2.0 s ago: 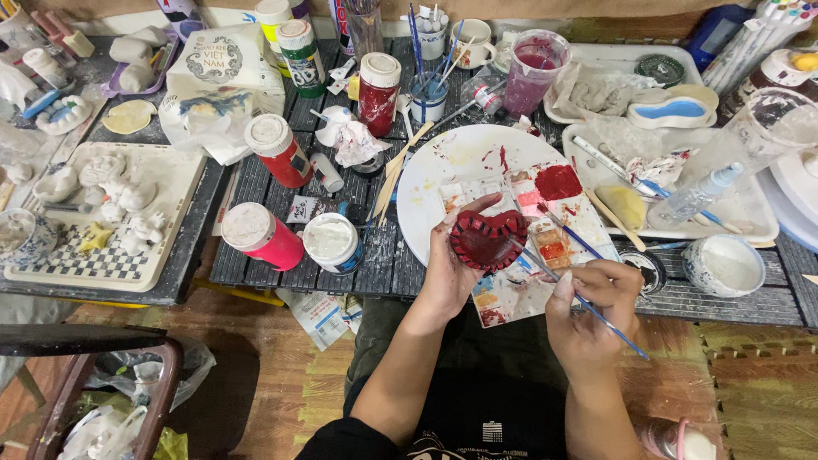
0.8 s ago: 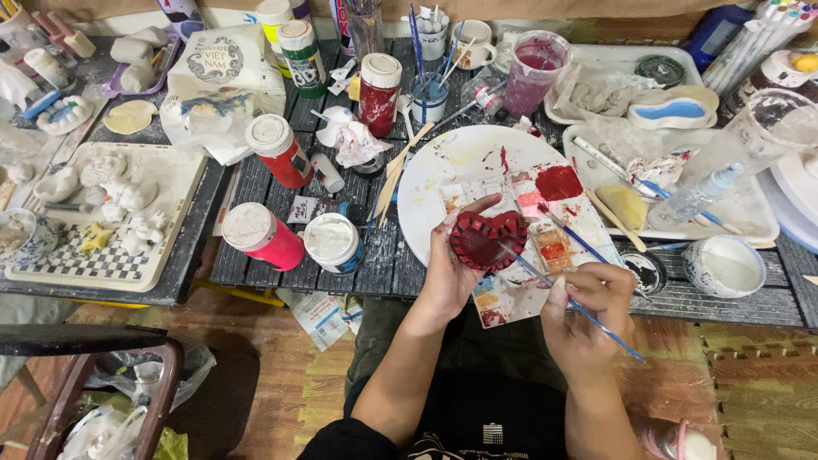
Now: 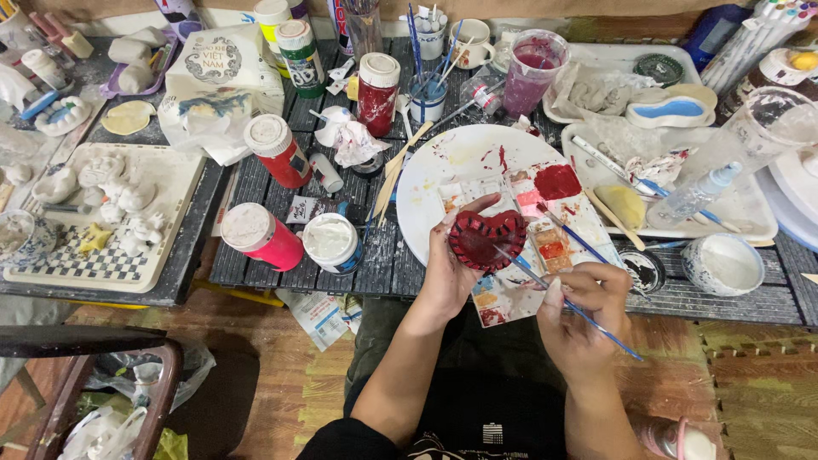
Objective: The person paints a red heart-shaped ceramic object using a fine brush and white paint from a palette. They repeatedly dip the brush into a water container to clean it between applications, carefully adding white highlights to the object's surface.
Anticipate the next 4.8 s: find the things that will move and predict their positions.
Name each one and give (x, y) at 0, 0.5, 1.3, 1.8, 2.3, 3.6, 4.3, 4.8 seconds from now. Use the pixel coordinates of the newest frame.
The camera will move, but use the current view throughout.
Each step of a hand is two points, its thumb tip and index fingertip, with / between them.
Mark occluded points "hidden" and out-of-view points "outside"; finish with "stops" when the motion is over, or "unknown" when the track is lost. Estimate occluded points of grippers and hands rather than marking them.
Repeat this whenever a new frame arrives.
fine blue-handled paintbrush: (567, 302) (575, 306) (583, 308) (558, 305) (564, 311) (662, 315) (631, 316) (583, 324)
right hand: (553, 284)/(573, 292) (560, 285)/(580, 293) (566, 287)/(588, 295) (542, 281)/(562, 292) (548, 291)/(570, 299) (658, 298)/(672, 314) (607, 303)/(617, 304) (564, 308)/(576, 310)

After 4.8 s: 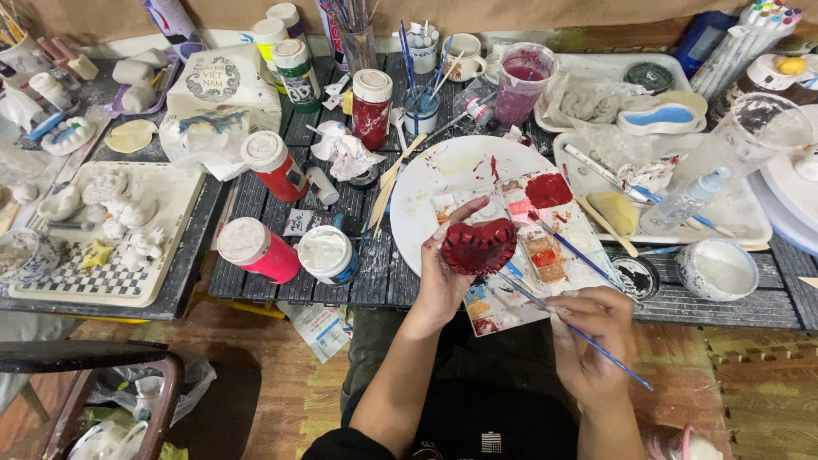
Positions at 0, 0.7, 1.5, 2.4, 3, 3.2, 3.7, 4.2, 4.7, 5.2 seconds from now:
red heart-shaped ceramic dish: (478, 247) (466, 239) (435, 233) (399, 231) (402, 236) (409, 231) (442, 204) (435, 189) stops
fine blue-handled paintbrush: (574, 330) (671, 296) (622, 251) (609, 251) (613, 260) (616, 253) (595, 62) (546, 32) (526, 28) (530, 30)
left hand: (431, 227)/(482, 200) (425, 216)/(470, 199) (395, 215)/(441, 197) (357, 220)/(402, 195) (361, 224)/(405, 200) (366, 219)/(411, 196) (404, 190)/(444, 170) (399, 178)/(433, 159) stops
right hand: (555, 315)/(566, 316) (664, 281)/(665, 281) (628, 266)/(636, 260) (633, 253)/(633, 242) (618, 267)/(619, 253) (629, 261)/(628, 249) (624, 70)/(628, 68) (539, 23)/(546, 23) (530, 21)/(536, 19) (523, 27)/(541, 27)

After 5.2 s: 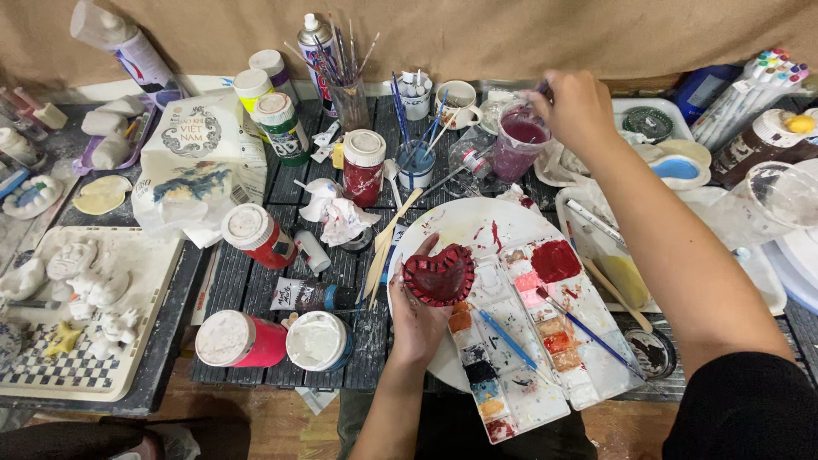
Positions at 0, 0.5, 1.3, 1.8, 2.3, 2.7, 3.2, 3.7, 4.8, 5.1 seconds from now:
red heart-shaped ceramic dish: (438, 275) (438, 275) (436, 281) (444, 299) (442, 318) (440, 320) (441, 323) (424, 328) (426, 343) (447, 344)
fine blue-handled paintbrush: (533, 100) (531, 101) (655, 74) (677, 245) (637, 232) (627, 237) (634, 244) (671, 237) (689, 386) (712, 439)
left hand: (399, 265)/(436, 238) (397, 267)/(435, 239) (394, 272)/(433, 245) (405, 289)/(445, 259) (399, 312)/(441, 277) (396, 311)/(439, 278) (393, 318)/(439, 281) (380, 321)/(424, 285) (381, 338)/(426, 300) (403, 331)/(449, 299)
right hand: (525, 97)/(545, 96) (521, 97)/(541, 95) (644, 67)/(649, 92) (680, 231)/(692, 225) (642, 221)/(649, 222) (638, 219)/(645, 228) (639, 227)/(649, 234) (717, 215)/(701, 230) (714, 394)/(717, 398) (732, 441)/(731, 448)

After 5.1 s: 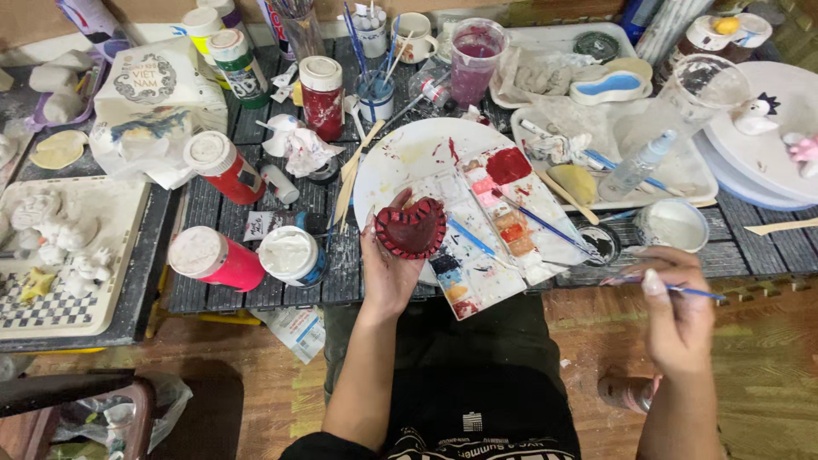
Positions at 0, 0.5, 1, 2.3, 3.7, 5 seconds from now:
red heart-shaped ceramic dish: (409, 229) (418, 228) (408, 229) (403, 230) (446, 235) (439, 234)
fine blue-handled paintbrush: (635, 279) (622, 207) (610, 189) (605, 4) (598, 287) (569, 296)
dark blue paintbrush with red tip: (546, 225) (546, 225) (562, 228) (597, 19) hidden hidden
white folding paint palette: (495, 231) (495, 231) (495, 231) (495, 231) (492, 240) (476, 242)
left hand: (368, 217)/(409, 191) (379, 214)/(417, 190) (366, 219)/(406, 193) (360, 221)/(403, 193) (404, 216)/(451, 194) (398, 217)/(441, 193)
right hand: (651, 277)/(650, 283) (587, 243)/(607, 239) (568, 243)/(599, 236) (605, 10)/outside (597, 281)/(592, 283) (573, 292)/(569, 292)

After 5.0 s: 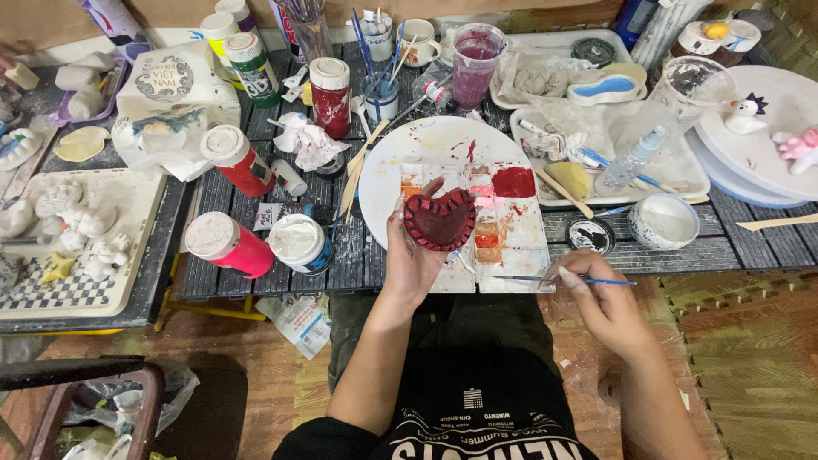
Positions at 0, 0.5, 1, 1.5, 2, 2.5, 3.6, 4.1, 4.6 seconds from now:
red heart-shaped ceramic dish: (440, 220) (442, 221) (443, 221) (443, 217) (453, 203) (456, 208) stops
fine blue-handled paintbrush: (565, 280) (581, 279) (577, 279) (607, 256) (602, 275) (537, 284) (527, 281) (530, 281) (535, 279)
left hand: (400, 203)/(442, 180) (401, 203)/(445, 181) (400, 203)/(446, 181) (403, 200)/(446, 176) (405, 183)/(455, 156) (410, 202)/(445, 162) stops
right hand: (568, 276)/(565, 276) (579, 281)/(580, 278) (578, 282)/(583, 280) (616, 249)/(617, 259) (602, 270)/(626, 268) (527, 279)/(558, 287) (520, 276)/(546, 286) (523, 278)/(553, 285) (524, 275)/(558, 281)

